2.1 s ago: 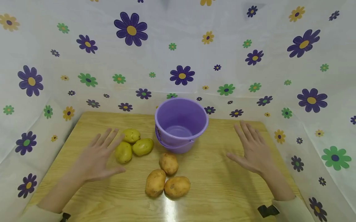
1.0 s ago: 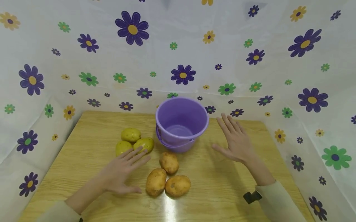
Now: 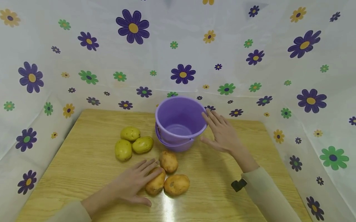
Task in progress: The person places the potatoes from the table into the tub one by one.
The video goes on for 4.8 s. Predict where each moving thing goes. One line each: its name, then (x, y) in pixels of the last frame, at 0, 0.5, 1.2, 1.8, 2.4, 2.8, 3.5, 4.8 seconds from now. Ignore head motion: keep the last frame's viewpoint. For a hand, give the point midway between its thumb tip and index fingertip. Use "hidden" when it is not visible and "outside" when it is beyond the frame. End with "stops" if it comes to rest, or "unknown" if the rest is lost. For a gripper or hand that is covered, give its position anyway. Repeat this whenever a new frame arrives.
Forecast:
brown potato: (156, 182) (156, 182) (156, 183) (155, 184) (151, 183) (150, 177) (154, 171) (166, 139)
left hand: (158, 184) (162, 184) (162, 182) (161, 184) (158, 182) (158, 176) (161, 169) (173, 139)

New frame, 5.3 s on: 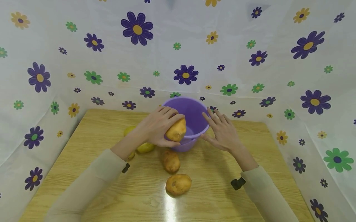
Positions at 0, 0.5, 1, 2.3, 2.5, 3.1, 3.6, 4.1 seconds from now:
brown potato: (176, 129) (182, 122) (183, 116) hidden hidden hidden hidden hidden
left hand: (182, 130) (187, 123) (188, 117) (188, 117) (188, 117) (185, 119) (185, 127) (184, 137)

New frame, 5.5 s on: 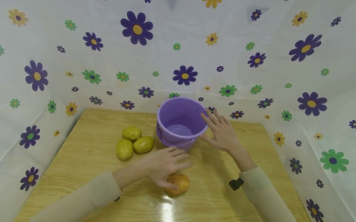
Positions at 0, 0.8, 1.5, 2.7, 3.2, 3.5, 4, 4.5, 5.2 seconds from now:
brown potato: (177, 184) (177, 184) (178, 185) (180, 184) (182, 180) (182, 178) (181, 172) (181, 167) (182, 151)
left hand: (187, 174) (185, 189) (184, 189) (186, 185) (186, 182) (187, 181) (187, 175) (186, 169) (188, 152)

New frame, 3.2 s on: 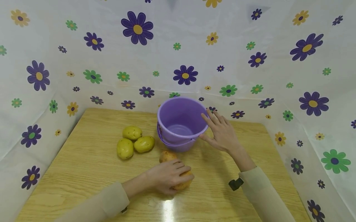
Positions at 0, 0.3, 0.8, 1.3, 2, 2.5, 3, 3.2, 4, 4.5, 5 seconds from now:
brown potato: (182, 179) (182, 177) (181, 172) (181, 167) (182, 151) (183, 142) (181, 133) (180, 128) (180, 118) (182, 117) (183, 117)
left hand: (187, 182) (187, 180) (187, 175) (186, 169) (188, 152) (191, 144) (189, 133) (188, 129) (186, 118) stops

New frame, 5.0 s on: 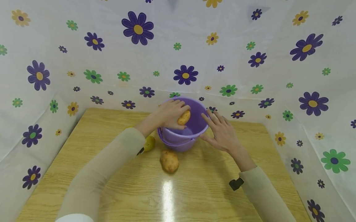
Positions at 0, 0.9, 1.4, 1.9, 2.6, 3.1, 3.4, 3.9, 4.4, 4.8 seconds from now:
brown potato: (183, 117) (181, 127) stops
left hand: (188, 118) (188, 116) (185, 115) (183, 118) (179, 127) (179, 140) (180, 149) (176, 164) (174, 167) (174, 170)

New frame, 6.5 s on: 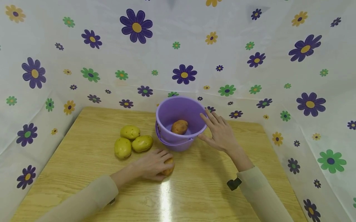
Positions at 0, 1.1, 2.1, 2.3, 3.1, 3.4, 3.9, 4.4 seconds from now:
round brown potato: (166, 165) (173, 168) (182, 139) (181, 132) (182, 120) (180, 117) (179, 117) (176, 119)
left hand: (171, 169) (178, 171) (187, 143) (186, 137) (187, 124) (186, 121) stops

